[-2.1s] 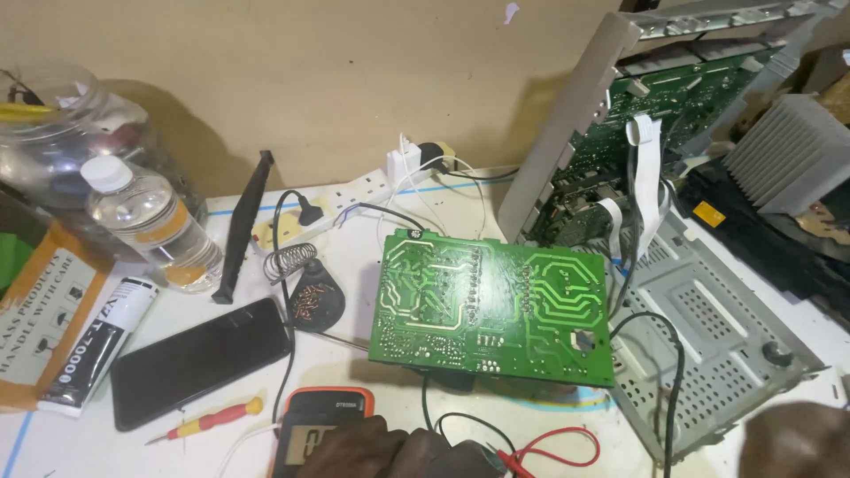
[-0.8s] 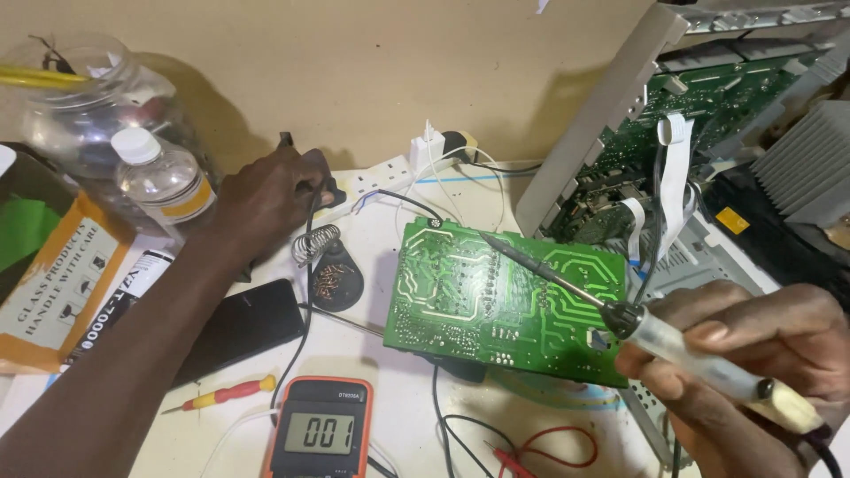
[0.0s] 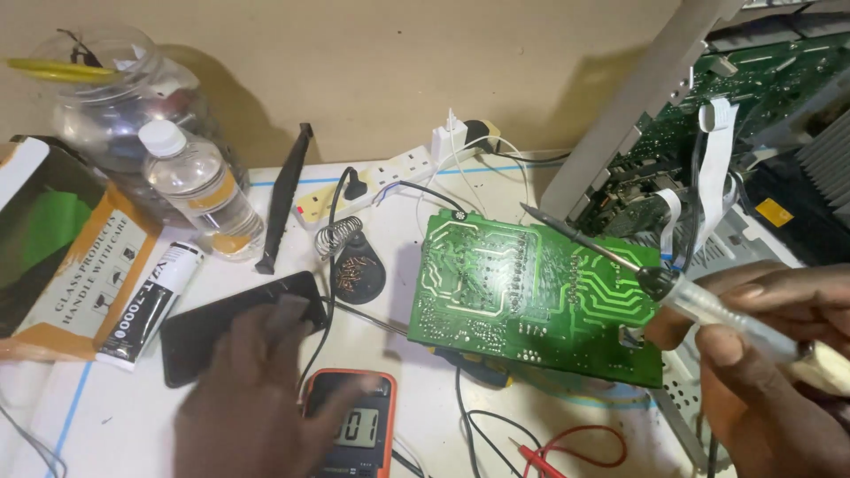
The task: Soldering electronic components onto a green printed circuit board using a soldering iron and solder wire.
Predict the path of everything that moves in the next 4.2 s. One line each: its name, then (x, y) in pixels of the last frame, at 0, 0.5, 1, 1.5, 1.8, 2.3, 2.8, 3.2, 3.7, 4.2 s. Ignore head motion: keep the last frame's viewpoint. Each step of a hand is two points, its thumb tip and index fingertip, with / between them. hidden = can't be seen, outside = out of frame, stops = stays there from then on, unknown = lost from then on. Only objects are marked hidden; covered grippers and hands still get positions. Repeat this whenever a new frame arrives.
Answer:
soldering iron: (677, 292) (808, 210) (812, 224) (816, 238) (696, 301) (653, 337) (734, 295) (745, 265) (781, 256) (789, 253)
dark brown sanding pad: hidden hidden hidden (422, 397) (492, 285) (498, 304) (503, 319) (493, 448) (469, 448) (469, 448)
orange digital multimeter: (351, 430) (334, 429) (239, 454) (238, 430) stops
left hand: (370, 385)/(294, 301) (363, 447)/(307, 339) (249, 380)/(229, 356) (442, 436)/(423, 314) (505, 314)/(499, 248) (521, 337)/(521, 271) (526, 363)/(535, 295) (518, 469)/(531, 422) (315, 138)/(325, 119) (364, 200)/(347, 191)
right hand: (718, 334)/(745, 303) outside/(824, 252) unknown

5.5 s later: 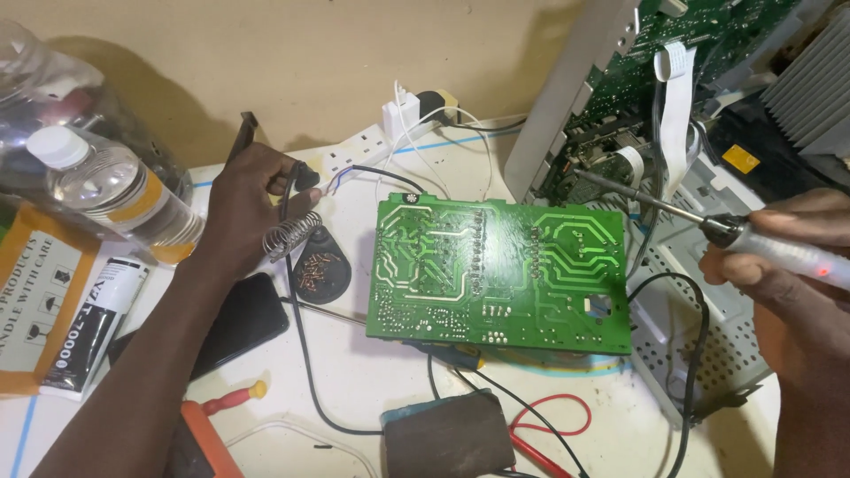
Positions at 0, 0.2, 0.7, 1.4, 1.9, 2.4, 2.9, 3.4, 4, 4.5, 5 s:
soldering iron: (737, 235) (744, 228) (739, 234) (711, 222) (715, 233) (734, 216) (739, 213) (733, 210) (748, 200) (772, 179) (695, 216)
green circuit board with transformer: (499, 275) (499, 275) (499, 275) (499, 275) (499, 275) (499, 275) (499, 275) (499, 275) (499, 275) (501, 270) (495, 296)
left hand: (319, 193)/(305, 176) (313, 182)/(299, 183) (310, 177)/(297, 177) (310, 183)/(300, 175) (275, 202)/(283, 160) (228, 247)/(227, 222) (358, 422)/(358, 408) (338, 448)/(356, 411) (218, 350)/(231, 308) (383, 321)/(374, 248) (386, 359)/(371, 308)
right hand: (739, 262)/(763, 216) (749, 255)/(765, 209) (755, 259)/(757, 212) (721, 236)/(735, 209) (712, 251)/(757, 205) (751, 239)/(764, 197) (754, 228)/(765, 202) (752, 223)/(756, 197) (781, 214)/(768, 187) (774, 206)/(767, 154) (666, 245)/(680, 192)

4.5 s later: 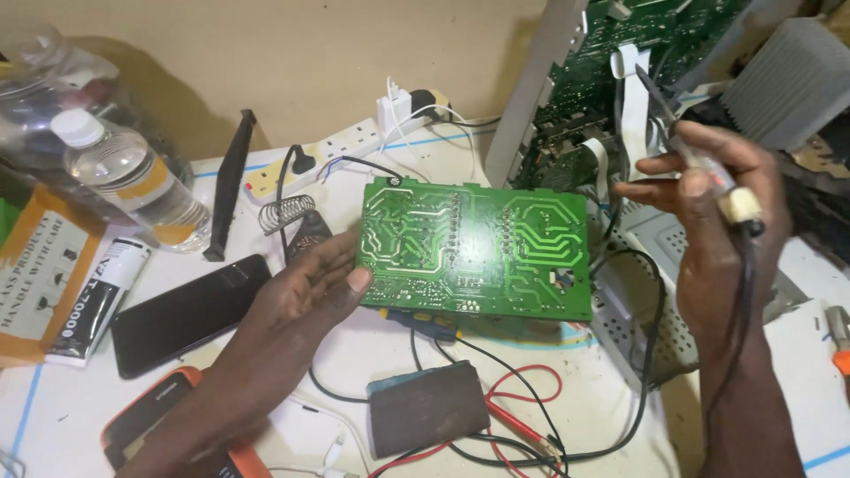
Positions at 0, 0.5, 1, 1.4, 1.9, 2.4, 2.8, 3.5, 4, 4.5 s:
soldering iron: (691, 155) (633, 191) (645, 231) (642, 240) (648, 228) (652, 230) (637, 214) (585, 215) (567, 207) (462, 323)
green circuit board with transformer: (475, 250) (472, 277) (468, 298) (470, 318) (477, 314) (477, 314) (476, 301) (467, 280) (462, 253) (461, 254)
white solder wire spool: hidden hidden (395, 232) (395, 232) (395, 232) (318, 279) (328, 309) (305, 291) (319, 289) (361, 365)
left hand: (362, 277)/(359, 224) (369, 323)/(356, 281) (365, 345)/(353, 310) (361, 356)/(353, 340) (373, 268)/(399, 209) (340, 306)/(350, 244) (362, 327)/(365, 266) (341, 278)/(352, 265) (353, 280)/(354, 223) (402, 354)/(419, 339)
right hand: (688, 176)/(690, 137) (608, 215)/(623, 171) (590, 254)/(624, 213) (593, 287)/(638, 253) (594, 267)/(643, 236) (602, 251)/(645, 225) (591, 227)/(626, 205) (563, 217)/(565, 199) (552, 223)/(551, 192) (451, 374)/(453, 351)

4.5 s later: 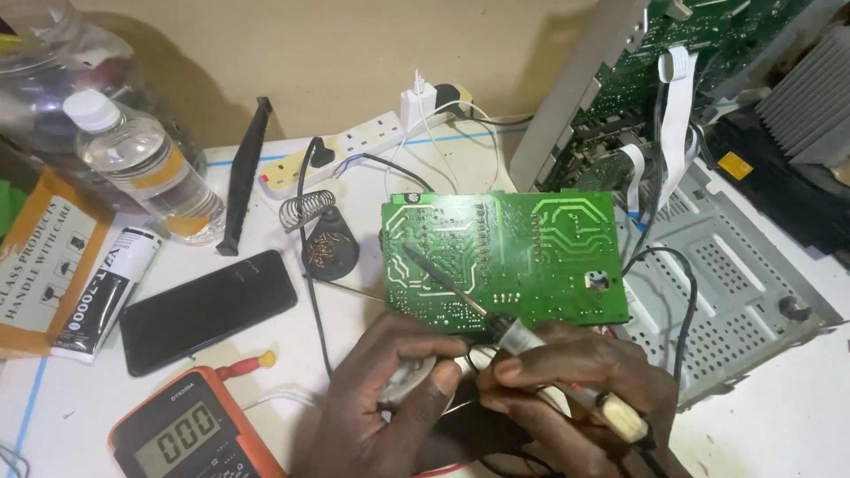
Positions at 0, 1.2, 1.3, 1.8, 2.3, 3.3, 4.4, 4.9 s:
soldering iron: (515, 339) (621, 215) (613, 223) (573, 272) (562, 275) (585, 264) (566, 270) (567, 271)
white solder wire spool: (406, 380) (362, 281) (361, 278) (377, 295) (382, 299) (389, 306) stops
left hand: (451, 370)/(464, 352) (415, 262)/(390, 280) (411, 263)/(389, 278) (419, 275)/(410, 279) stops
right hand: (502, 393)/(507, 370) (666, 206)/(648, 210) (645, 229)/(640, 222) (578, 286)/(589, 263) (566, 295)/(572, 265) (606, 259)/(604, 247) (584, 273)/(578, 251) (585, 273)/(581, 253)

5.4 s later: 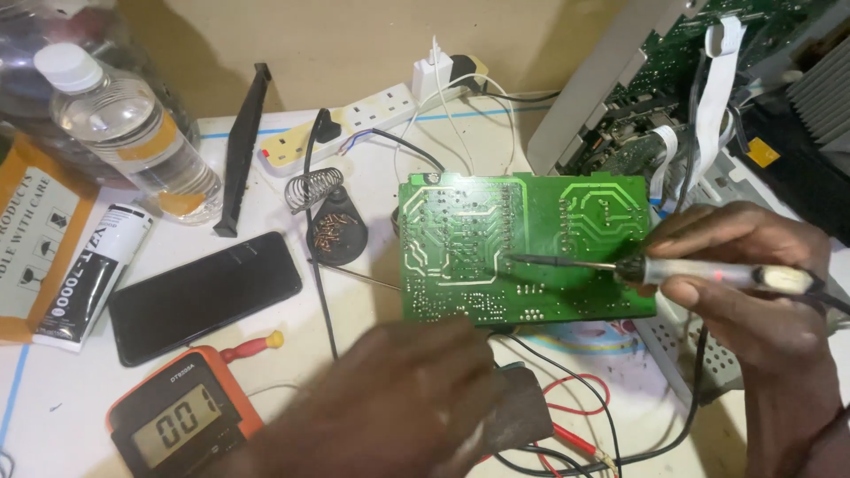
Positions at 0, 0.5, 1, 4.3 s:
soldering iron: (651, 271) (579, 434) (605, 438) (586, 438)
dark brown sanding pad: (521, 405) (492, 408) (498, 407) (489, 406)
white solder wire spool: (423, 370) (433, 417) (434, 417) (426, 408)
left hand: (492, 399)/(494, 391) (462, 429)/(438, 390) (461, 434)/(440, 401) (458, 434)/(439, 411)
right hand: (667, 296)/(663, 249) (565, 450)/(596, 446) (669, 468)/(628, 458) (608, 449)/(598, 449)

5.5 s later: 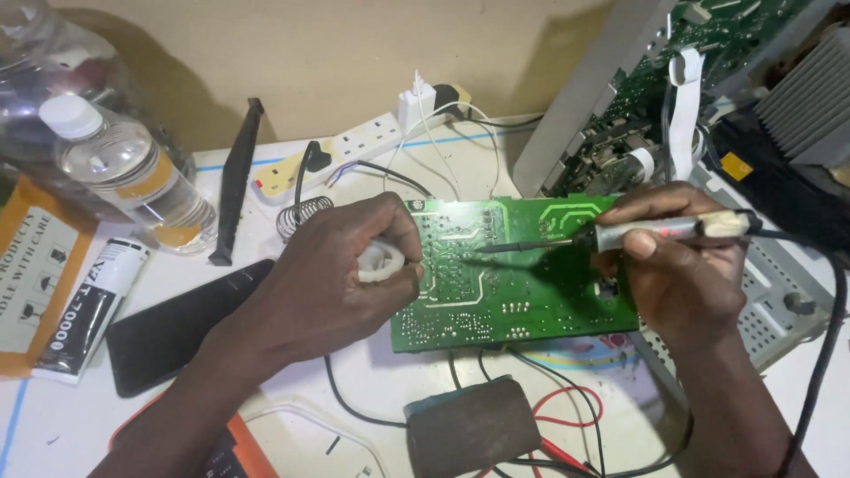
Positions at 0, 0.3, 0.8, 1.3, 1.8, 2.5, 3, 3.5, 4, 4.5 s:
soldering iron: (604, 238) (605, 238) (580, 246) (570, 248) (570, 251) (571, 256) (565, 327) (567, 325) (606, 227) (609, 224)
white solder wire spool: (380, 260) (403, 288) (401, 291) (399, 290) (398, 291) (398, 289) (421, 278) (422, 277) (389, 268) (407, 286)
left hand: (408, 273)/(408, 266) (420, 292)/(422, 288) (421, 290)/(424, 291) (422, 292)/(426, 293) (422, 295)/(427, 294) (418, 294)/(424, 292) (486, 273)/(493, 232) (488, 276)/(493, 238) (448, 267)/(441, 276) (453, 281)/(444, 292)
right hand: (637, 243)/(624, 224) (634, 228)/(634, 228) (608, 233)/(599, 235) (595, 234)/(595, 239) (596, 239)/(593, 243) (596, 247)/(594, 246) (610, 331)/(571, 299) (612, 328)/(571, 299) (630, 204)/(636, 230) (636, 191)/(634, 218)

